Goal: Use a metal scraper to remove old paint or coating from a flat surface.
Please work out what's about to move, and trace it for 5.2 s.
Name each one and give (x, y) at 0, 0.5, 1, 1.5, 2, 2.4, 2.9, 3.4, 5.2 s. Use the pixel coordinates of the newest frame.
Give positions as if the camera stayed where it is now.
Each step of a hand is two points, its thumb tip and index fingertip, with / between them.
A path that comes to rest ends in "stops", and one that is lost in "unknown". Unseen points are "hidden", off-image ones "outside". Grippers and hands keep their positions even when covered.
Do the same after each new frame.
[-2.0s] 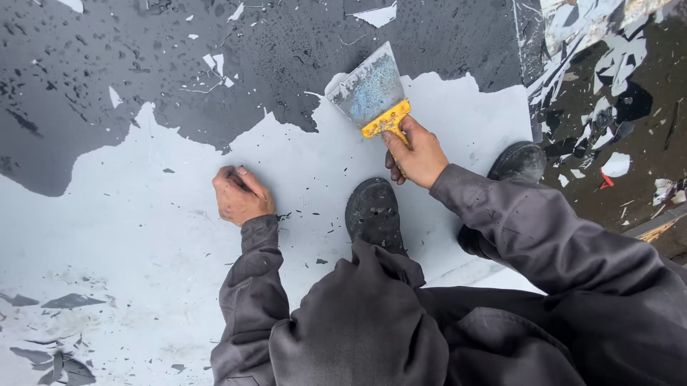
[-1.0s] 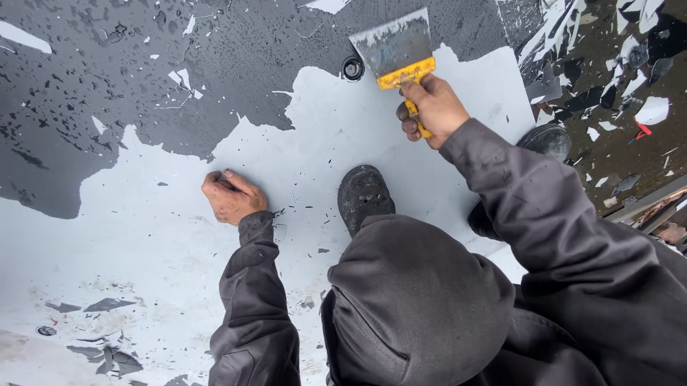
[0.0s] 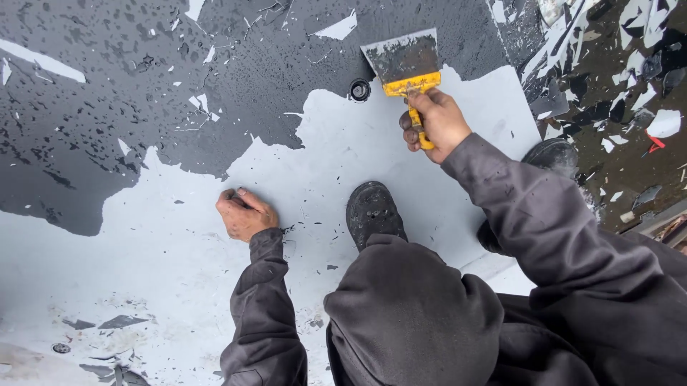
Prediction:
metal scraper with yellow handle: (409, 75) (444, 57) (481, 35) (487, 23) (417, 107) (368, 61) (409, 124) (382, 127) (244, 6)
left hand: (240, 190)/(230, 191) (237, 183)/(226, 187) (236, 185)/(225, 190) (233, 187)/(222, 193) (235, 186)/(225, 192) (234, 192)/(224, 196) (234, 192)/(225, 196) (235, 194)/(226, 197) (247, 203)/(239, 206)
right hand: (413, 95)/(411, 102) (445, 75)/(437, 91) (485, 47)/(475, 62) (491, 40)/(481, 55) (422, 128)/(413, 136) (381, 88)/(375, 99) (410, 151)/(406, 143) (381, 155)/(380, 140) outside

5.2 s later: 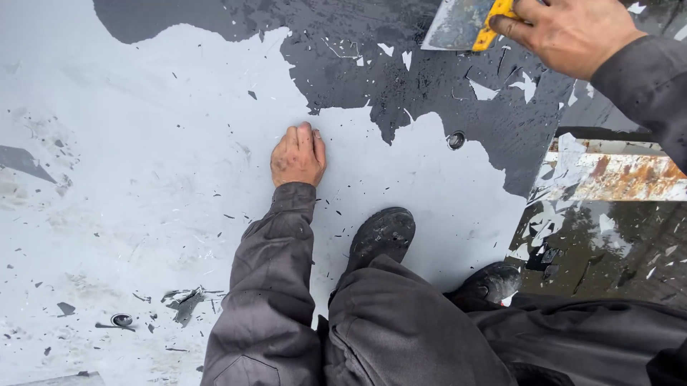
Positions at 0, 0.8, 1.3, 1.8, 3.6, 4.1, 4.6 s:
metal scraper with yellow handle: (473, 24) (524, 104) (545, 138) (404, 38) hidden hidden (598, 167)
left hand: (315, 133)/(308, 129) (302, 126)/(296, 120) (309, 123)/(301, 118) (308, 118)/(299, 113) (307, 123)/(298, 118) (312, 121)/(302, 115) (291, 119)/(279, 116)

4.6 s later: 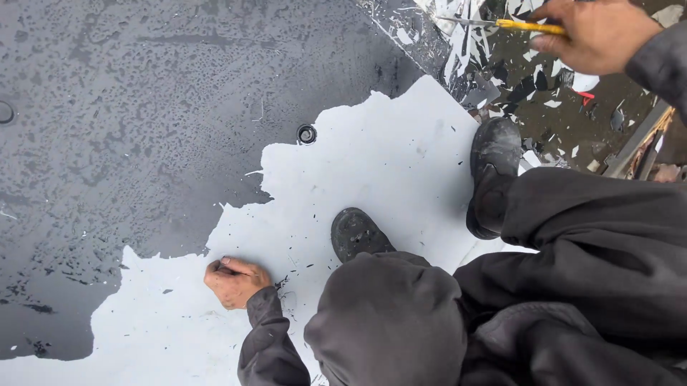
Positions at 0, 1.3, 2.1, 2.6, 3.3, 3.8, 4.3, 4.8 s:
metal scraper with yellow handle: (502, 24) (471, 18) (471, 73) (476, 65) (465, 67) (443, 86) (447, 92) (458, 80)
left hand: (224, 258)/(216, 263) (332, 263)/(320, 286) (263, 322)/(244, 322) (290, 274)/(274, 272) (310, 269)/(297, 272) (300, 276)/(306, 306) (325, 253)/(313, 268) (322, 256)/(304, 261)
right hand: (528, 61)/(535, 35) (486, 32)/(472, 48) (485, 94)/(488, 88) (470, 103)/(482, 94) (469, 99)/(470, 89) (466, 103)/(472, 94) stops

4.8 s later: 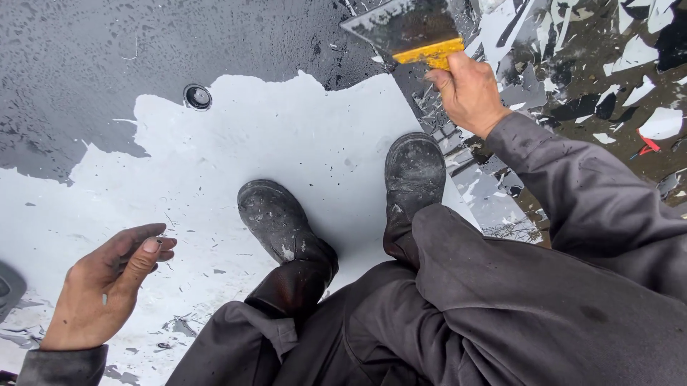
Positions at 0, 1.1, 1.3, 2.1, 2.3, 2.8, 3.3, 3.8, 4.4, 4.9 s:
metal scraper with yellow handle: (419, 41) (429, 60) (417, 59) (419, 63) (418, 51) (409, 62) (403, 69) (408, 50) (406, 47) (430, 84)
left hand: (159, 244)/(157, 235) (160, 243)/(163, 230) (163, 241)/(164, 230) (166, 250)/(168, 240) (172, 250)/(170, 244) (177, 254)/(181, 264) (169, 248)/(169, 235) (176, 246)/(173, 234) (178, 243)/(179, 234) (238, 205)/(236, 204)
right hand: (425, 75)/(439, 67) (424, 87)/(442, 77) (421, 84)/(442, 74) (431, 90)/(446, 81) (433, 79)/(451, 76) (428, 85)/(447, 81) (427, 84)/(436, 73) (426, 81)/(441, 77) (425, 77)/(435, 70) (436, 115)/(429, 124)

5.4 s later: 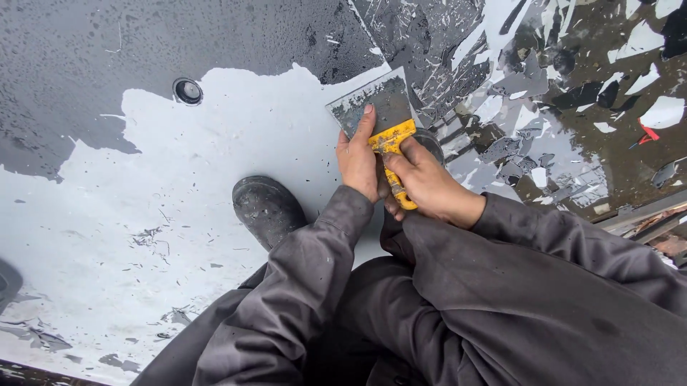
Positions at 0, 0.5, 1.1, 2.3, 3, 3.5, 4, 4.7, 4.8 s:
metal scraper with yellow handle: (386, 128) (382, 30) (399, 129) (390, 127) (367, 134) (359, 130) (343, 73) (383, 95) (386, 94)
left hand: (365, 108)/(368, 116) (339, 26)/(338, 26) (381, 111)/(378, 122) (364, 102)/(366, 110) (345, 109)/(350, 110) (343, 98)/(346, 103) (326, 46)/(326, 59) (347, 52)/(335, 53) (352, 54)/(334, 50)
right hand: (389, 155)/(382, 152) (377, 55)/(372, 62) (401, 117)/(405, 106) (400, 114)/(400, 105) (376, 121)/(382, 115) (367, 113)/(369, 108) (359, 64)/(361, 57) (387, 99)/(388, 90) (391, 104)/(389, 96)

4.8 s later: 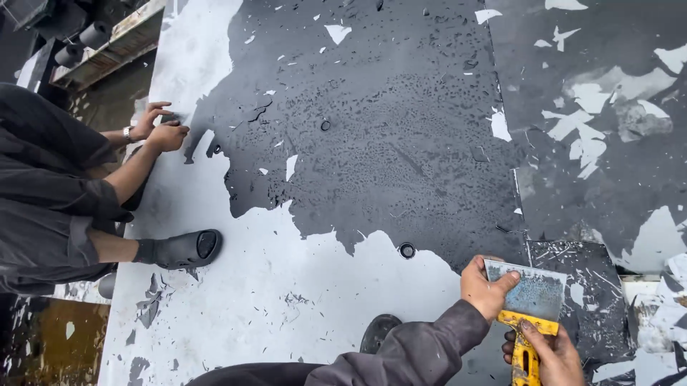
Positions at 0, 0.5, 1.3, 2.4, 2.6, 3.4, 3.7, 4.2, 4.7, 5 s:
metal scraper with yellow handle: (527, 314) (542, 320) (542, 348) (527, 341) (503, 264) (517, 314) (531, 337) (528, 330) (527, 328) (522, 309)
left hand: (515, 276)/(502, 267) (519, 273)/(510, 267) (514, 275)/(506, 270) (514, 356)/(535, 331) (498, 292)/(520, 267) (507, 332)/(530, 308) (529, 356)/(546, 330) (526, 349)/(546, 324) (523, 350)/(544, 328) (518, 317)/(537, 295)
right hand: (528, 324)/(526, 318) (541, 339)/(537, 336) (554, 373)/(549, 373) (533, 362)/(526, 366) (514, 294)/(509, 296) (525, 337)/(519, 336) (543, 365)/(532, 366) (538, 361)/(528, 359) (535, 362)/(525, 363) (529, 328)/(522, 325)

